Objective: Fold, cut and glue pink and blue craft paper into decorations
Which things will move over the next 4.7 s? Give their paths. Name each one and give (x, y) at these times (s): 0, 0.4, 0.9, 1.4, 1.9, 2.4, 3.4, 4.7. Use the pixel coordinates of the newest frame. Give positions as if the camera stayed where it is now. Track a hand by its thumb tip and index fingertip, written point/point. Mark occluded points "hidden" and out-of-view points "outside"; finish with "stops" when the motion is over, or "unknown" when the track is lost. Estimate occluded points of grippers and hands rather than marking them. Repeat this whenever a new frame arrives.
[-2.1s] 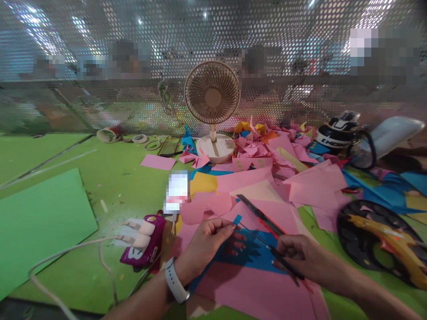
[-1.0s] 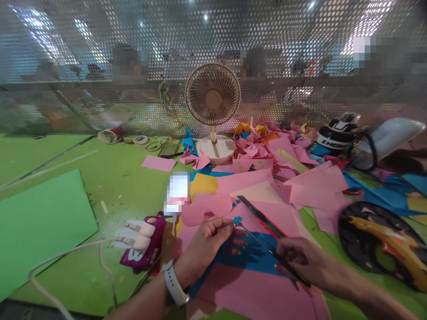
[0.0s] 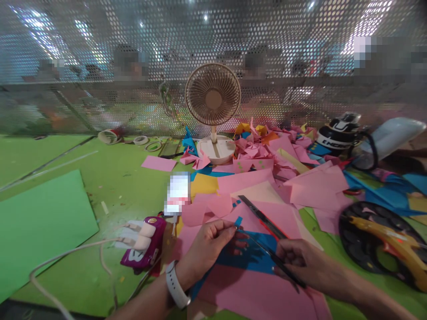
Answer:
right hand: (269, 274)/(283, 271) (270, 273)/(282, 270) (271, 271)/(282, 269) (271, 265)/(284, 265) (271, 274)/(285, 270) (270, 274)/(284, 271) (271, 269)/(281, 267) (270, 272)/(284, 270)

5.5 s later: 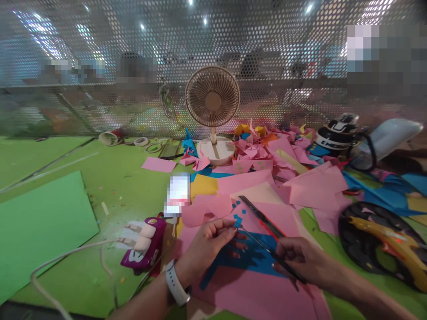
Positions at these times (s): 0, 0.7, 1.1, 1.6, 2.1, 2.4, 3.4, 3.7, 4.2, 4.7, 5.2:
left hand: (239, 230)/(239, 226) (239, 230)/(241, 230) (238, 230)/(240, 229) (238, 230)/(241, 229) (239, 231)/(241, 233) (239, 229)/(239, 234) (237, 227)/(240, 229) (238, 230)/(241, 231) (238, 229)/(241, 231) (239, 229)/(238, 234) (236, 227)/(238, 231)

